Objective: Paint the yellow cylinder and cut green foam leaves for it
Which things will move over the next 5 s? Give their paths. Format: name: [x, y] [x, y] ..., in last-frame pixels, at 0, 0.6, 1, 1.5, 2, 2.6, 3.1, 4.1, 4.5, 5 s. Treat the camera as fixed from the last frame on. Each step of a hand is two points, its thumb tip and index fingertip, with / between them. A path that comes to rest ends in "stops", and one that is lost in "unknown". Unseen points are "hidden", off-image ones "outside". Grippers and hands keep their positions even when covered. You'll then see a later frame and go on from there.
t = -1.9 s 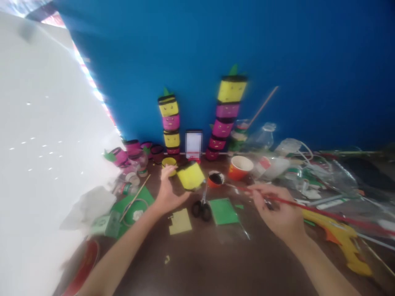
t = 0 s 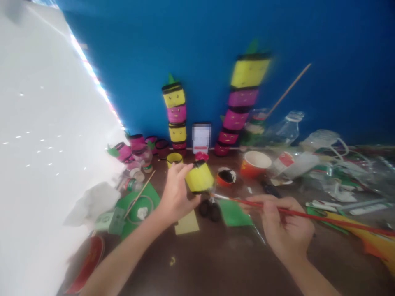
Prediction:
long red paintbrush: [302, 215] [299, 215] [297, 214] [293, 220] [285, 232] [283, 232] [297, 208] [308, 200] [300, 197] [299, 197]
left hand: [197, 190]/[191, 164] [197, 192]/[194, 165] [196, 192]/[195, 166] [197, 192]/[196, 167] [196, 193]/[197, 168] [197, 193]/[196, 167] [198, 194]/[192, 166] [202, 196]/[188, 165] [203, 199]/[189, 165] [204, 200]/[188, 165]
right hand: [263, 201]/[267, 208] [265, 199]/[268, 207] [265, 198]/[268, 206] [259, 204]/[260, 210] [250, 215]/[241, 217] [255, 214]/[247, 216] [272, 198]/[275, 204] [283, 192]/[284, 195] [269, 193]/[273, 190] [273, 192]/[278, 191]

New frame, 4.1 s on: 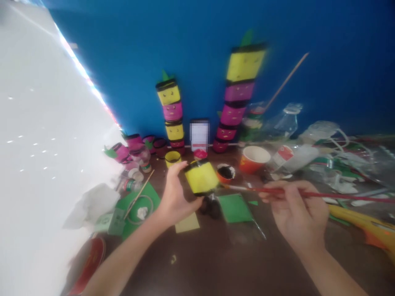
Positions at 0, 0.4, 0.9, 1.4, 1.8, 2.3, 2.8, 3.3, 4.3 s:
yellow cylinder with black rims: [202, 178] [204, 179] [204, 179] [204, 178] [204, 178] [203, 178] [201, 176] [170, 161] [167, 180]
long red paintbrush: [305, 194] [297, 191] [297, 191] [302, 188] [293, 191] [295, 189] [300, 186] [289, 186] [286, 191]
left hand: [200, 194]/[185, 163] [201, 197]/[186, 163] [202, 197]/[185, 163] [201, 196]/[185, 163] [202, 197]/[185, 163] [202, 196]/[184, 163] [199, 194]/[179, 159] [173, 179]/[144, 148] [171, 190]/[183, 174]
right hand: [281, 186]/[283, 190] [267, 188]/[272, 184] [271, 187]/[277, 185] [277, 186]/[281, 182] [269, 188]/[270, 192] [272, 184]/[273, 188] [280, 179]/[282, 182] [264, 181]/[266, 184] [259, 188]/[258, 188]

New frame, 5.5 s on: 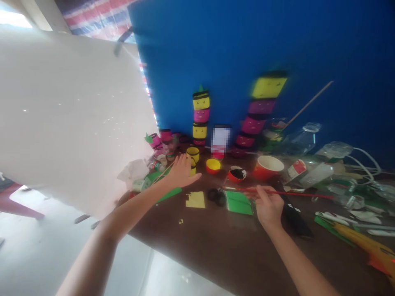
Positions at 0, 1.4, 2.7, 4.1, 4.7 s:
long red paintbrush: [278, 192] [271, 190] [271, 191] [271, 190] [266, 192]
white tissue: [134, 171] [136, 173] hidden [206, 189] [206, 193]
left hand: [200, 174]/[189, 156] [142, 170]/[142, 162] [204, 187]/[204, 182] [202, 185]/[204, 188] [208, 192]/[206, 192]

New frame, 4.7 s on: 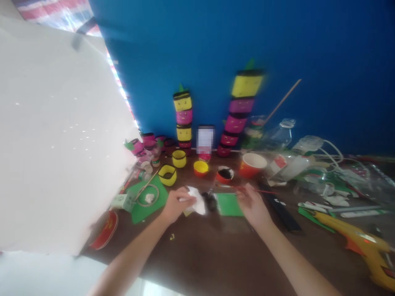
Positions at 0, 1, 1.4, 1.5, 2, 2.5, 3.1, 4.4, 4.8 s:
white tissue: [196, 200] [199, 207] [200, 202] [201, 204] [202, 208] [203, 207] [206, 213] [194, 210] [201, 218]
left hand: [197, 200]/[195, 200] [202, 205]/[200, 196] [196, 196]/[198, 192] [200, 199]/[202, 194] [200, 197]/[202, 203] [206, 206]/[200, 192] [208, 209]/[205, 207] [192, 209]/[194, 195] [199, 215]/[201, 199]
right hand: [244, 182]/[247, 187] [250, 180]/[241, 181] [242, 187]/[226, 187] [237, 190]/[222, 191] [229, 196]/[217, 199] [232, 193]/[222, 196] [232, 193]/[215, 194] [247, 186]/[243, 189] [246, 186]/[243, 190]

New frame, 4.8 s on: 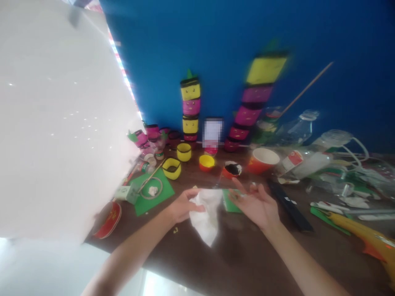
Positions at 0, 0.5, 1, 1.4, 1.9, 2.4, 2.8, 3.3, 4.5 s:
white tissue: [207, 214] [206, 205] [204, 206] [208, 208] [206, 215] [209, 215] [207, 219] [129, 165] [131, 172]
left hand: [205, 211]/[207, 194] [202, 208]/[204, 180] [201, 204]/[200, 179] [207, 202]/[205, 200] [210, 211]/[201, 203] [208, 208]/[202, 204] [210, 210]/[201, 207] [127, 168]/[133, 158] [244, 242]/[227, 243]
right hand: [257, 182]/[254, 187] [257, 182]/[255, 187] [257, 183]/[255, 188] [257, 183]/[256, 188] [258, 182]/[255, 187] [256, 182]/[256, 187] [255, 181]/[255, 186] [254, 181]/[253, 185] [313, 155]/[301, 157]

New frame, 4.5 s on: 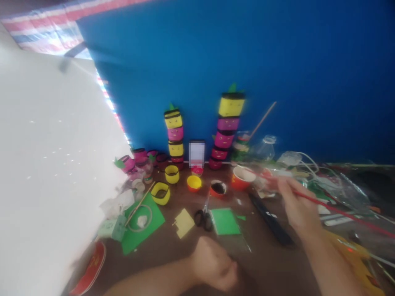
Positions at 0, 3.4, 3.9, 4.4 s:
long red paintbrush: [312, 199] [267, 182] stops
small green foam sheet with red backing: [225, 221] [225, 221] [224, 224] [224, 240]
left hand: [235, 269]/[220, 272] [224, 235]/[228, 240] [229, 240]/[231, 243] [227, 229]/[226, 233]

